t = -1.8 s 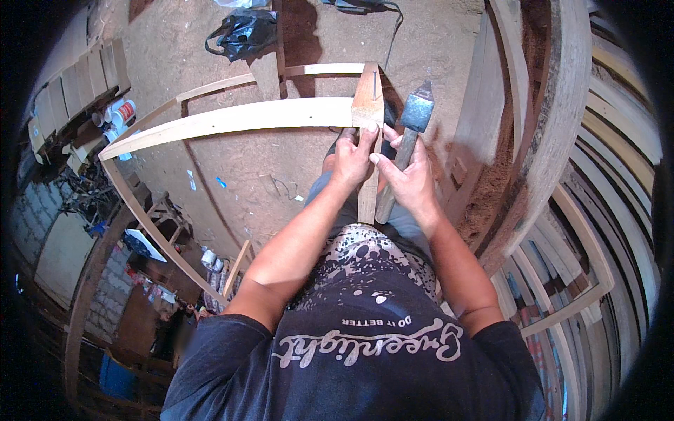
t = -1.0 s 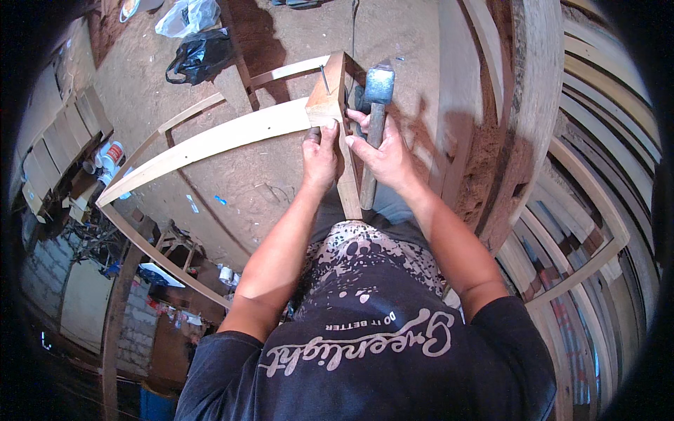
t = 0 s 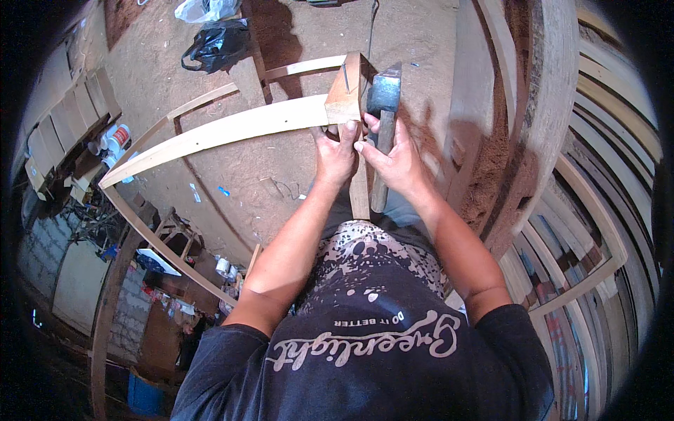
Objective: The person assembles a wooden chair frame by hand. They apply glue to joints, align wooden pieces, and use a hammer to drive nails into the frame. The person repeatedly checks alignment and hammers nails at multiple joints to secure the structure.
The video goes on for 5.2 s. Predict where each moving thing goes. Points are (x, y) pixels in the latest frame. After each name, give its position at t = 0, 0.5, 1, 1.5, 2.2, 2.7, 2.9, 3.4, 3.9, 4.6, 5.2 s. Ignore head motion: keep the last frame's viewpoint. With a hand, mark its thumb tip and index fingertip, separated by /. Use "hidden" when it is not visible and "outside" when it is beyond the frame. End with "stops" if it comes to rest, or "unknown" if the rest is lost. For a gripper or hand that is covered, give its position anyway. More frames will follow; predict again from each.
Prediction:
hatchet with wooden handle: (385, 123) (385, 122) (380, 122) (390, 119) (380, 116) (413, 65) (404, 30) (369, 14) outside (370, 47) (369, 26)
right hand: (359, 144)/(373, 116) (359, 144)/(374, 116) (360, 147)/(373, 117) (370, 137)/(377, 113) (365, 139)/(375, 113) (399, 85)/(411, 64) (401, 38)/(402, 22) (373, 30)/(375, 12) (373, 17)/(377, 5) (376, 53)/(375, 33) (373, 34)/(371, 18)

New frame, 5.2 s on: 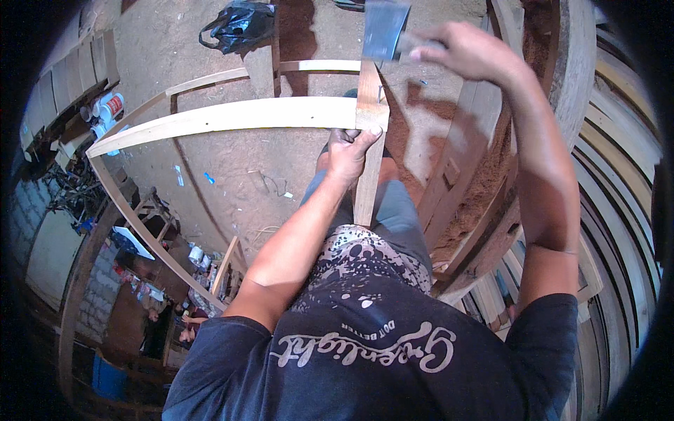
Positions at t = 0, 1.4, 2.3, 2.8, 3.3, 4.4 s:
hatchet with wooden handle: (411, 42) (403, 69) (410, 75) (405, 79) outside (406, 88)
left hand: (378, 128)/(367, 111) (370, 124)/(372, 132) stops
right hand: (415, 51)/(413, 35) (409, 81)/(412, 65) (417, 75)/(418, 57) (413, 86)/(412, 62) (426, 28)/(435, 16) (417, 94)/(428, 78)

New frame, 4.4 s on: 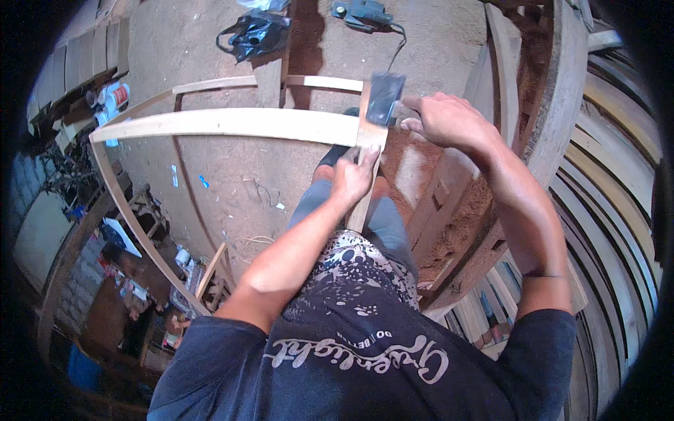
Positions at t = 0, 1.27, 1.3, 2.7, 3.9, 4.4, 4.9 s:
hatchet with wooden handle: (404, 109) (442, 102) (448, 105) (539, 182) stops
light wooden frame: (274, 123) (282, 120) (281, 121) (250, 111) (330, 138) (333, 222) (351, 169)
left hand: (377, 146)/(367, 152) (369, 144)/(361, 155) (367, 142)/(363, 155) (382, 133)/(366, 151) (311, 114)/(309, 88) (312, 95)/(311, 64) (313, 103)/(318, 77)
right hand: (414, 116)/(424, 102) (437, 123)/(449, 105) (446, 126)/(460, 109) (353, 172)/(398, 137) (335, 152)/(363, 132) (325, 176)/(358, 163) (336, 210)/(365, 207)

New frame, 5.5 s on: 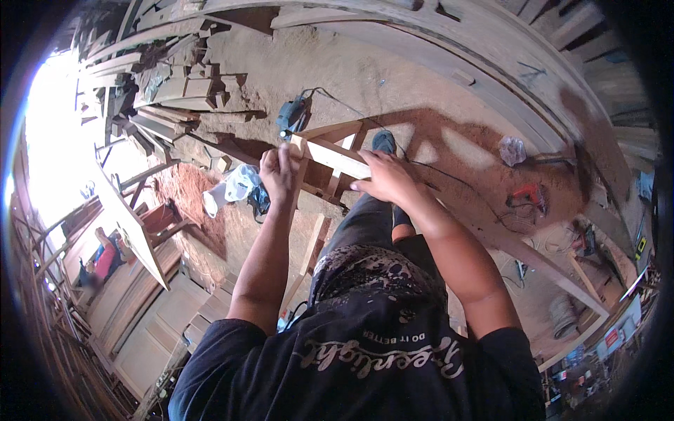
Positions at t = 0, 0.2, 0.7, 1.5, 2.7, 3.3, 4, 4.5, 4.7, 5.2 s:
hatchet with wooden handle: hidden hidden hidden hidden hidden hidden hidden outside (327, 32) (330, 187)
light wooden frame: (342, 161) (356, 173) (325, 158) (359, 170) (288, 207) (293, 203) (292, 198) (299, 190) stops
left hand: (284, 147)/(286, 156) (303, 141)/(294, 146) (311, 145)/(304, 148) (290, 153)/(288, 153) (322, 159)/(296, 144) (315, 148)/(307, 144) (312, 152)/(299, 148) (401, 162)/(392, 158) (407, 159)/(405, 151) (407, 157)/(407, 152)
right hand: (355, 185)/(362, 150) (323, 169)/(334, 140) (325, 169)/(328, 139) (489, 49)/(492, 52) (329, 161)/(329, 129) (336, 152)/(323, 117) (333, 130)/(327, 95) outside (353, 49)/(354, 33) (354, 168)/(336, 160)

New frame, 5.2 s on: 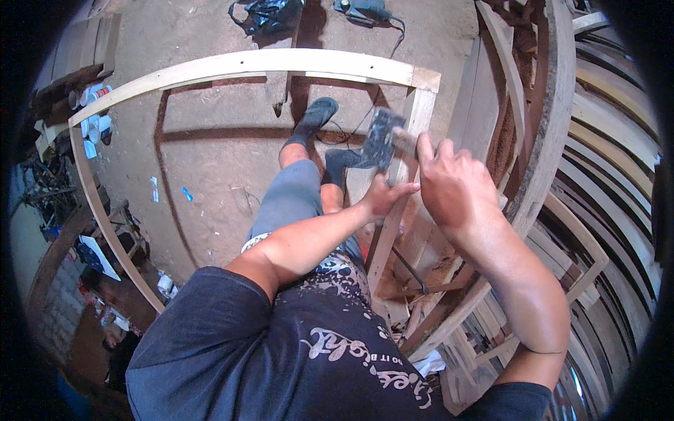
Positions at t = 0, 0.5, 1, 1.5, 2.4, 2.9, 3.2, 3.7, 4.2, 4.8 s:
hatchet with wooden handle: (403, 145) (405, 125) (406, 109) (399, 152) (395, 143) (390, 143) (393, 136) (439, 157) (544, 190) (546, 195)
light wooden frame: (316, 61) (319, 62) (318, 62) (314, 68) (314, 70) (314, 74) (315, 74) (325, 73) (320, 67) (395, 97)
left hand: (414, 186)/(411, 178) (418, 185)/(409, 167) (417, 189)/(411, 173) (415, 190)/(410, 174) (413, 191)/(410, 178) (411, 191)/(409, 177) (412, 193)/(406, 178) (407, 194)/(406, 184) (384, 197)/(379, 165) (401, 90)/(428, 84)
right hand: (435, 173)/(430, 142) (428, 149)/(419, 122) (431, 144)/(419, 125) (422, 167)/(420, 156) (423, 148)/(424, 140) (418, 164)/(406, 128) (425, 156)/(407, 123) (444, 205)/(466, 172) (533, 203)/(538, 207) (385, 115)/(424, 98)

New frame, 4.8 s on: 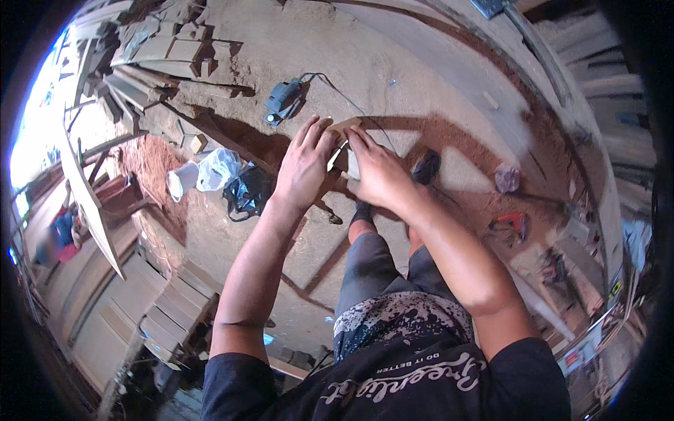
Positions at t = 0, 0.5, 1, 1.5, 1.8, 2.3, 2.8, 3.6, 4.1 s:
hatchet with wooden handle: (514, 23) (514, 23) (514, 23) (514, 23) (510, 11) (368, 241) (356, 202) (346, 236) (367, 240)
light wooden frame: (337, 168) (341, 163) (345, 163) (366, 174) (371, 171) (375, 173) (380, 171) (392, 178) (389, 182)
left hand: (332, 161)/(333, 131) (336, 156)/(339, 136) (342, 158)/(342, 134) (341, 166)/(338, 139) (336, 165)/(339, 135) (356, 151)/(348, 135) (362, 150)/(354, 137) (376, 160)/(368, 144) (368, 164)/(362, 149)
right hand: (353, 182)/(353, 134) (355, 168)/(353, 139) (356, 167)/(358, 142) (441, 65)/(458, 35) (504, 17)/(522, 16) (372, 250)/(380, 225) (367, 213)/(376, 201) (358, 242)/(361, 229) (368, 249)/(381, 233)

